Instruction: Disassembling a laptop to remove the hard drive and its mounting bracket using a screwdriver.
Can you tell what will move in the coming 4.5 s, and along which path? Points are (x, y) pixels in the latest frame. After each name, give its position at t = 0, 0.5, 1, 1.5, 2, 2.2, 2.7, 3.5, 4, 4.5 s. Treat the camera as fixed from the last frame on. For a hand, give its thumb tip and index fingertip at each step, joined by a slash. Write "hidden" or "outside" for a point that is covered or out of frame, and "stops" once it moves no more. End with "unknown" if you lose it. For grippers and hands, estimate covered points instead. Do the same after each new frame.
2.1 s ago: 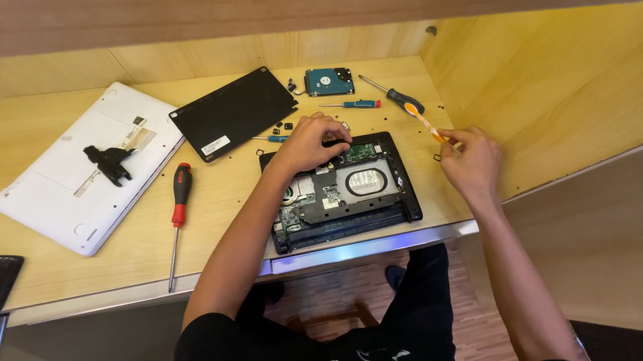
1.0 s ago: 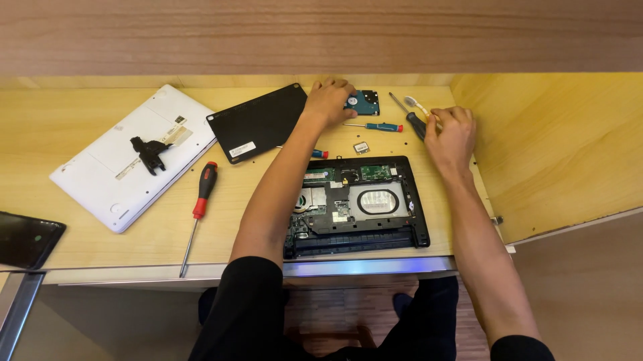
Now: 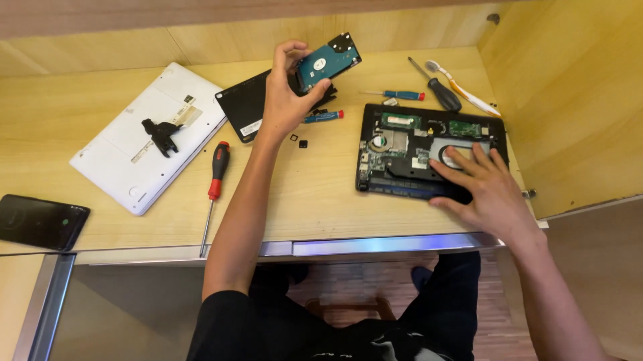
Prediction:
blue hard drive: (327, 63) (332, 66) (320, 67) (293, 114) (339, 191) (341, 192) stops
opened black laptop: (432, 153) (429, 130) (422, 124) stops
dark gray handled screwdriver: (436, 85) (436, 85) (434, 73) (437, 52) (426, 45) (410, 89) (454, 57) (440, 69) stops
left hand: (328, 81)/(305, 50) (333, 86)/(311, 54) (322, 88)/(300, 53) (304, 134)/(267, 93) (345, 215)/(335, 169) (346, 214)/(336, 168) (346, 213)/(330, 169) (342, 217)/(328, 180) (341, 214)/(334, 182) (342, 213)/(334, 178)
right hand: (432, 206)/(431, 161) (431, 174)/(428, 133) (456, 74)/(449, 63) (446, 61)/(449, 49) (435, 42)/(454, 26) (414, 65)/(414, 69) (451, 62)/(470, 47) (450, 86)/(442, 79) stops

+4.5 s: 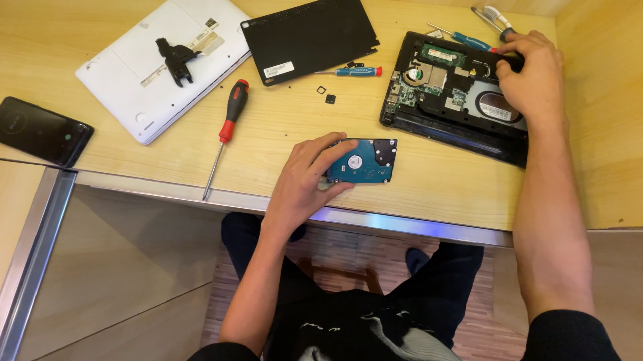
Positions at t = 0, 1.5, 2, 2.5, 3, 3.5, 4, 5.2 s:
dark gray handled screwdriver: (505, 33) (505, 33) (505, 33) (505, 33) (505, 33) (505, 38) (494, 40) (481, 35)
small blue screwdriver with red cap: (463, 39) (463, 39) (463, 39) (463, 39) (463, 39) (463, 39) (463, 39) (480, 76)
small blue screwdriver with red cap: (349, 71) (349, 71) (398, 49) (398, 52) (396, 87) (365, 98) stops
left hand: (353, 184)/(353, 143) (353, 189)/(351, 140) (347, 192)/(350, 139) (355, 191)/(348, 134) (360, 189)/(355, 137) (357, 187)/(353, 142) (361, 186)/(357, 142) (375, 185)/(367, 133)
right hand: (504, 63)/(496, 52) (374, 81)/(361, 58) (400, 72)/(402, 59) (408, 72)/(407, 58) (383, 109)/(393, 96) (509, 63)/(522, 47) (504, 77)/(517, 63) (508, 34)/(530, 20)

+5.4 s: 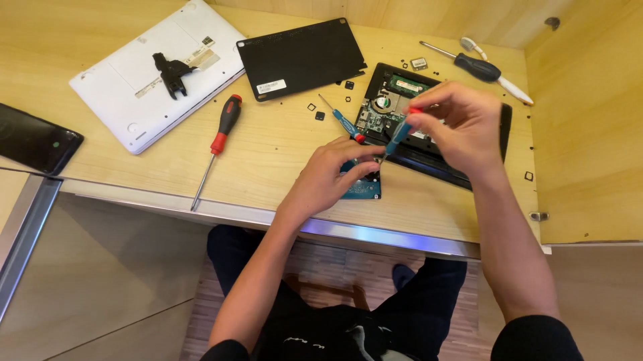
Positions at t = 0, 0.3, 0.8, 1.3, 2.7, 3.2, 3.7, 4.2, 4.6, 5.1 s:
small blue screwdriver with red cap: (397, 138) (385, 147) (381, 140) (372, 138) (359, 140) (356, 142) (363, 148) (361, 154) (345, 152) (347, 155)
left hand: (379, 166)/(385, 151) (383, 160)/(385, 153) (374, 154)/(382, 145) (364, 149)/(369, 143) (357, 151)/(363, 154) (355, 152)/(361, 155) (358, 153)/(369, 154) (356, 154)/(366, 157) (363, 196)/(340, 162) (361, 196)/(341, 164)
right hand: (404, 117)/(413, 102) (389, 129)/(392, 120) (390, 118)/(394, 111) (381, 119)/(388, 116) (365, 121)/(373, 118) (363, 121)/(370, 119) (373, 138)/(368, 139) (380, 140)/(378, 152) (372, 144)/(380, 150) (372, 141)/(372, 152)

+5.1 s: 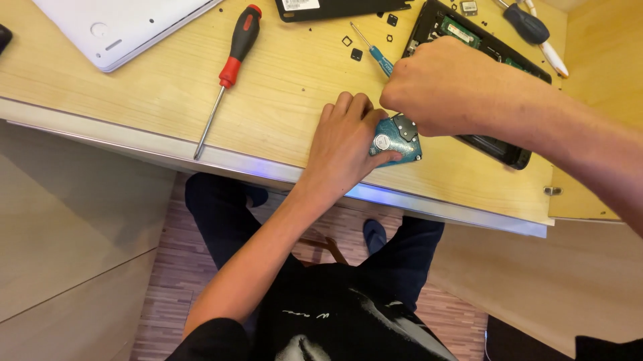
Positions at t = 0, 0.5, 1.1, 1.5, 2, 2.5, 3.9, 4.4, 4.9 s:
small blue screwdriver with red cap: (421, 113) (412, 117) (394, 108) (400, 107) (407, 106) hidden hidden hidden (400, 108)
left hand: (400, 158)/(382, 119) (396, 160)/(382, 118) (396, 163)/(381, 118) (396, 164)/(381, 120) (396, 161)/(383, 120) (394, 165)/(379, 123) (385, 176)/(374, 124) stops
right hand: (432, 96)/(428, 110) (414, 110)/(439, 118) (442, 99)/(448, 103) (431, 100)/(443, 118) (423, 105)/(408, 117) (432, 112)/(439, 119) (429, 106)/(433, 114) (414, 105)/(432, 115) (420, 104)/(412, 122)

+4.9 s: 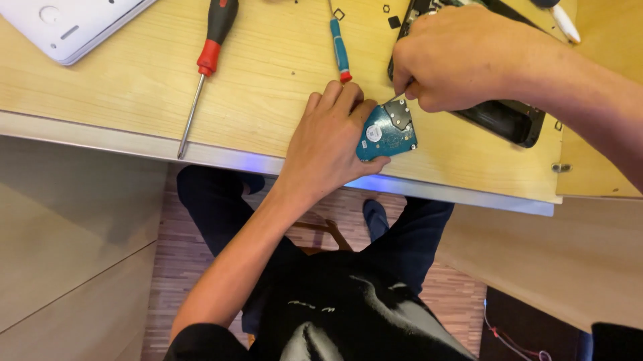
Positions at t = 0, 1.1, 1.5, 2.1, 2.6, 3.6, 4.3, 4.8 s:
blue hard drive: (383, 131) (388, 145) (388, 145) (388, 145) (388, 145) (401, 146) stops
small blue screwdriver with red cap: (404, 94) (615, 56) (578, 19) outside stops
large red and black screwdriver: (208, 59) (208, 59) (208, 59) (312, 28) (445, 68) (444, 74) (434, 73) (427, 73)
left hand: (386, 160)/(371, 110) (339, 91)/(354, 67) (220, 47)/(206, 33) (324, 74)/(333, 42) (440, 87)/(462, 46) (435, 96)/(443, 93) (426, 96)/(425, 107) (433, 103)/(433, 94)
right hand: (423, 82)/(413, 102) (549, 43)/(548, 22) (531, 13)/outside outside (509, 42)/(516, 20) (483, 66)/(466, 79) (515, 54)/(497, 89) (479, 56)/(456, 63)

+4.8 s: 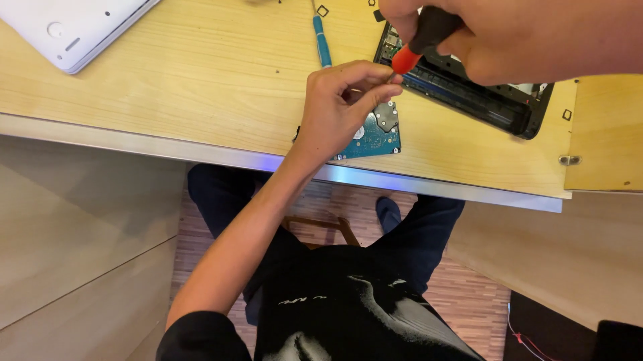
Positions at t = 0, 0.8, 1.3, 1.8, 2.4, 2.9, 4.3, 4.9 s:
blue hard drive: (370, 134) (370, 134) (369, 134) (372, 130) (374, 129) (370, 131) (392, 122) (389, 120)
large red and black screwdriver: (405, 61) (413, 59) (402, 55) (425, 47) (410, 66) (466, 3) (482, 12) (482, 8)
left hand: (402, 90)/(401, 82) (404, 92)/(412, 76) (403, 95)/(370, 95) (389, 91)/(399, 73) (397, 94)/(390, 98) (376, 78)/(373, 30) (368, 150)/(360, 95) (370, 155)/(358, 91)
right hand: (450, 41)/(426, 50) (388, 77)/(391, 70) (372, 72)/(382, 65) (434, 37)/outside (458, 45)/(460, 68) (624, 31)/(609, 27) (482, 41)/(491, 15) (482, 41)/(492, 17)

